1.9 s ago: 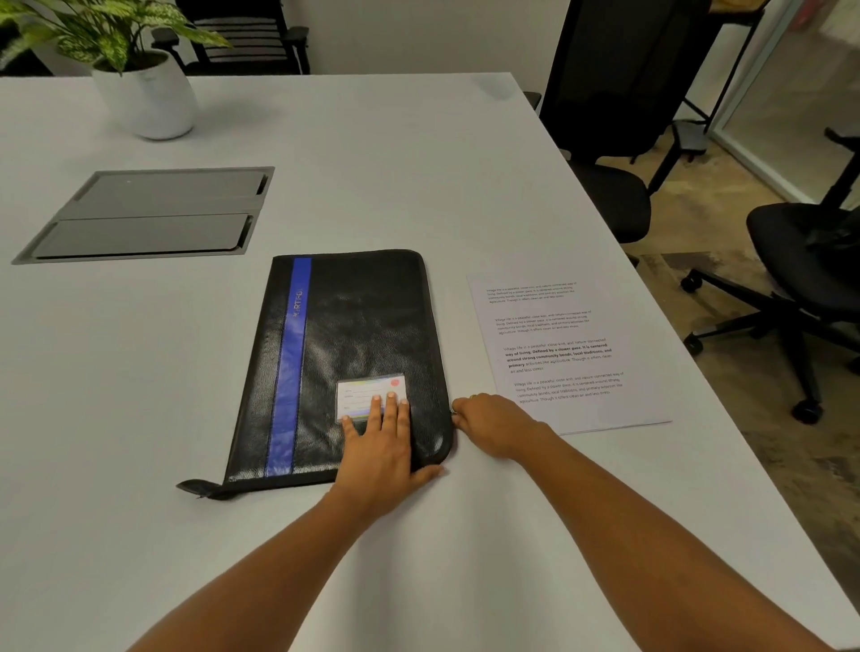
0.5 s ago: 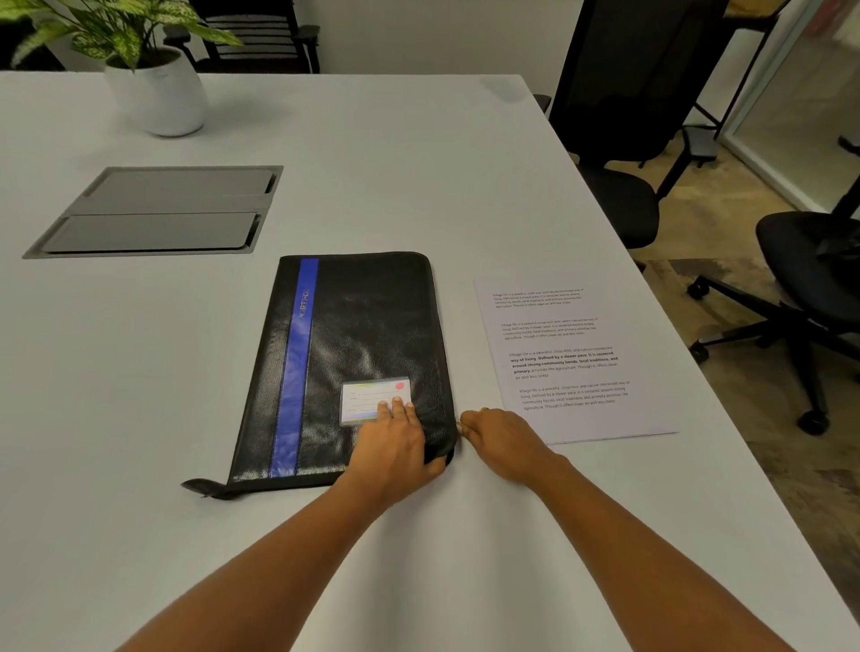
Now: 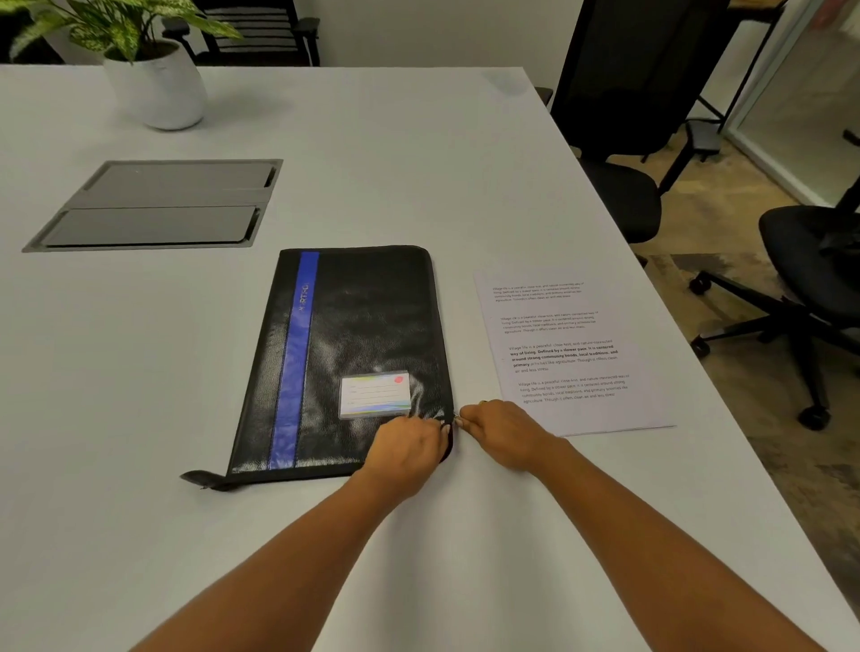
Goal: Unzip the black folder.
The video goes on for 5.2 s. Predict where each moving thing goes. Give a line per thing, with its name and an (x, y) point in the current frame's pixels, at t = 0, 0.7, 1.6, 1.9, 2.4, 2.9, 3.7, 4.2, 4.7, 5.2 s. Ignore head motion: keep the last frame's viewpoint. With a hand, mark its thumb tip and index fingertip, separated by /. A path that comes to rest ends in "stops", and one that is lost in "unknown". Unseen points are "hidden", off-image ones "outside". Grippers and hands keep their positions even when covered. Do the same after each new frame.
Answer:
left hand: (445, 420)/(426, 432) (447, 417)/(430, 429) (436, 463)/(432, 485) (428, 465)/(433, 490) (404, 463)/(397, 484) (367, 478)/(361, 503) (372, 473)/(358, 494) (367, 471)/(360, 485) (365, 474)/(361, 502) (356, 473)/(349, 501)
right hand: (456, 415)/(475, 433) (450, 439)/(460, 449) (436, 474)/(435, 472) (450, 460)/(453, 490) (441, 431)/(447, 456) (441, 433)/(445, 459) (409, 457)/(405, 413) stops

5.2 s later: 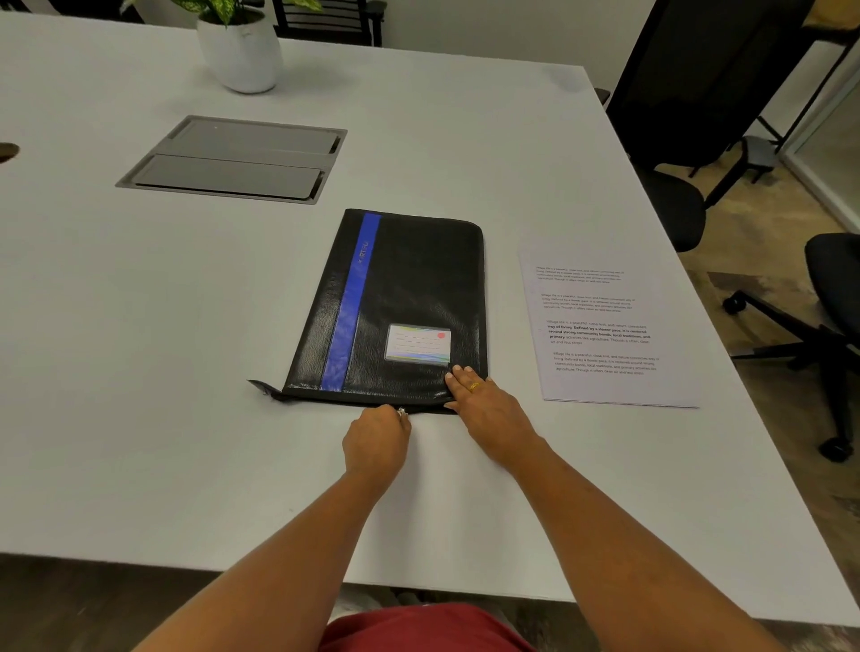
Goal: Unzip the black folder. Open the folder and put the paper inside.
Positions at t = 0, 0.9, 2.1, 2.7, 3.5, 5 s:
left hand: (400, 407)/(389, 433) (395, 407)/(383, 427) (386, 406)/(373, 427) (382, 403)/(370, 419) (307, 405)/(297, 421) (301, 364)/(292, 389)
right hand: (450, 400)/(447, 366) (445, 399)/(442, 366) (455, 425)/(459, 400) (457, 432)/(454, 398) (472, 436)/(462, 399) (484, 347)/(494, 347)

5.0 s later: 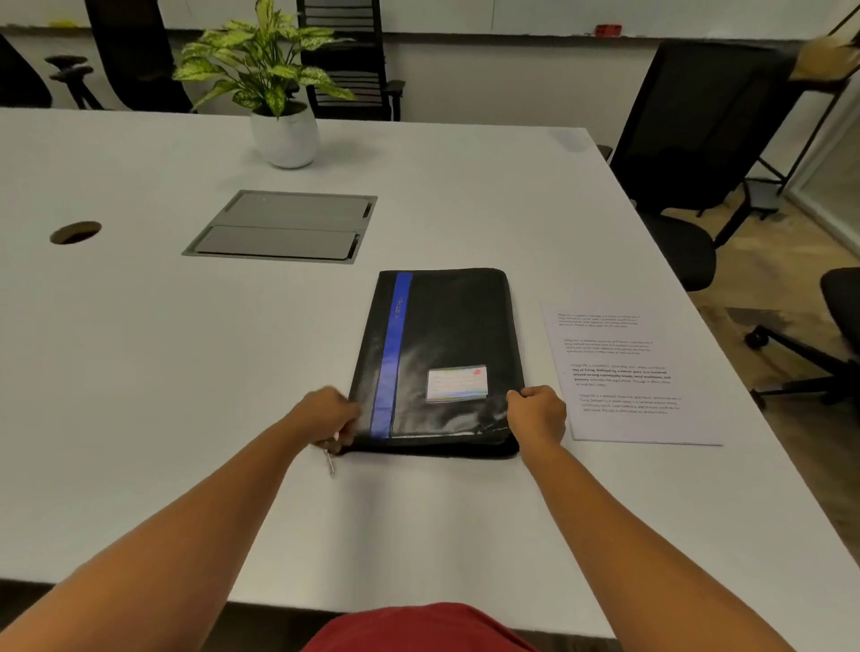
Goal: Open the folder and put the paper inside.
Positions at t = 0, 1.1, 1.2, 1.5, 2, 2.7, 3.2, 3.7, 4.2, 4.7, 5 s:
black zip folder with blue stripe: (438, 356) (358, 354) (356, 359) (354, 363) (357, 363) (362, 352) (370, 344) (391, 344) (395, 350) stops
left hand: (354, 410)/(349, 433) (275, 333)/(272, 296) (311, 372)/(299, 333) (326, 424)/(313, 382) (325, 426)/(314, 382) (359, 432)/(308, 399) (352, 426)/(315, 388) (353, 414)/(326, 380) (356, 432)/(333, 396) (342, 428)/(326, 393) (394, 453)/(382, 414)
right hand: (516, 391)/(525, 391) (402, 402)/(405, 396) (427, 418)/(438, 416) (457, 440)/(485, 441) (463, 451)/(485, 444) (443, 472)/(463, 450) (474, 444)/(483, 425) (411, 469)/(436, 466) (473, 476)/(490, 466) (455, 495)/(486, 502) (453, 479)/(486, 494)

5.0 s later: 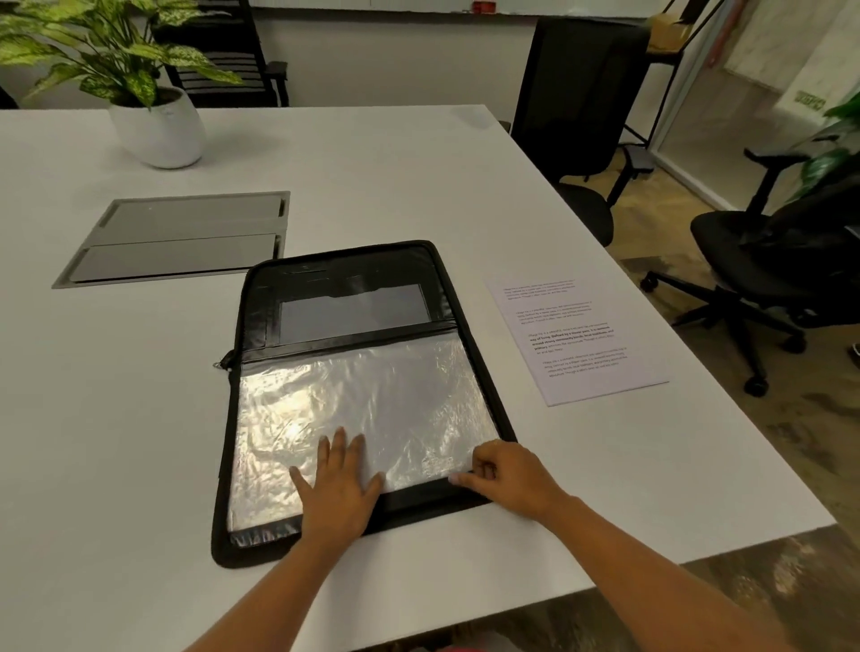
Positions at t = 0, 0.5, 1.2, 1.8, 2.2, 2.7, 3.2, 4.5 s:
printed white paper sheet: (570, 333) (570, 333) (572, 332) (575, 332) (583, 275) (589, 280) (549, 329) (588, 319)
left hand: (381, 464)/(358, 426) (454, 413)/(442, 391) (548, 337)/(517, 344) (542, 340)/(505, 340) (549, 300)/(543, 289) (548, 309)/(544, 301) (508, 339)/(507, 334) (440, 399)/(451, 386)
right hand: (452, 475)/(486, 481) (549, 406)/(562, 418) (632, 352)/(645, 346) (643, 344)/(634, 336) (656, 316)/(652, 308) (645, 302)/(640, 295) (598, 331)/(594, 317) (624, 339)/(631, 324)

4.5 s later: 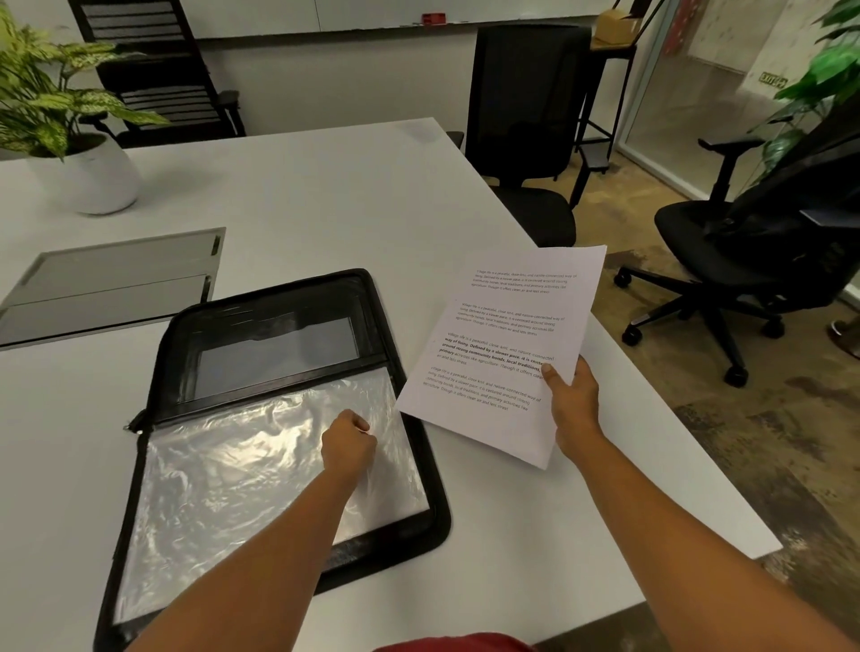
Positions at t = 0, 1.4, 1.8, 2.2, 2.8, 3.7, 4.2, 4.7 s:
printed white paper sheet: (508, 347) (434, 368) (433, 391) (430, 395) (425, 395) (414, 415) (401, 422) (370, 433)
left hand: (362, 445)/(369, 431) (414, 474)/(413, 469) (398, 482)/(412, 445) (392, 477)/(394, 466) (407, 478)/(398, 475) (425, 474)/(423, 467) (428, 485)/(431, 475) (433, 483)/(437, 474)
right hand: (544, 366)/(553, 348) (467, 387)/(478, 372) (462, 406)/(476, 396) (442, 438)/(448, 419) (435, 438)/(448, 423) (441, 465)/(447, 440) (484, 466)/(489, 449) (468, 457)/(483, 443)

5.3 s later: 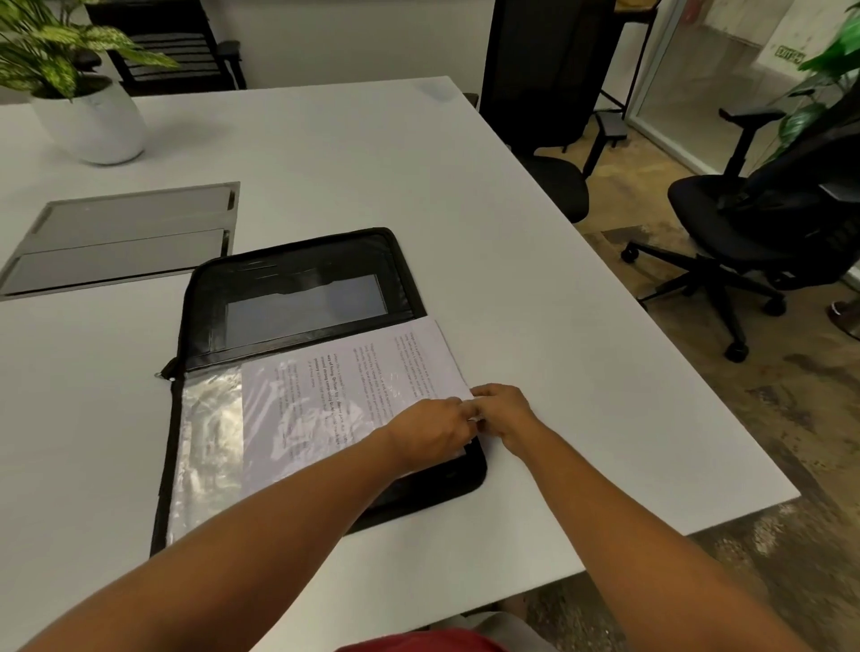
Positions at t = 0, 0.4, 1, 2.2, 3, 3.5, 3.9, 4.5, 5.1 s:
black zip folder with blue stripe: (309, 354) (307, 353) (304, 354) (295, 367) (320, 366) (332, 358) (317, 370) (314, 380) (313, 382)
printed white paper sheet: (352, 395) (311, 412) (387, 392) stops
left hand: (456, 441)/(456, 432) (450, 445)/(451, 446) (446, 407)/(452, 398) (292, 468)/(291, 436) (291, 448)/(285, 421) (287, 407)/(265, 383) (289, 425)/(268, 410) (276, 446)/(245, 416) (195, 472)/(133, 472)
right hand: (466, 414)/(469, 395) (440, 391)/(440, 402) (443, 376)/(426, 420) (404, 454)/(401, 444) (490, 432)/(485, 416) (469, 454)/(475, 447) (491, 395)/(487, 387) (469, 355)/(483, 342) (460, 391)/(476, 358)

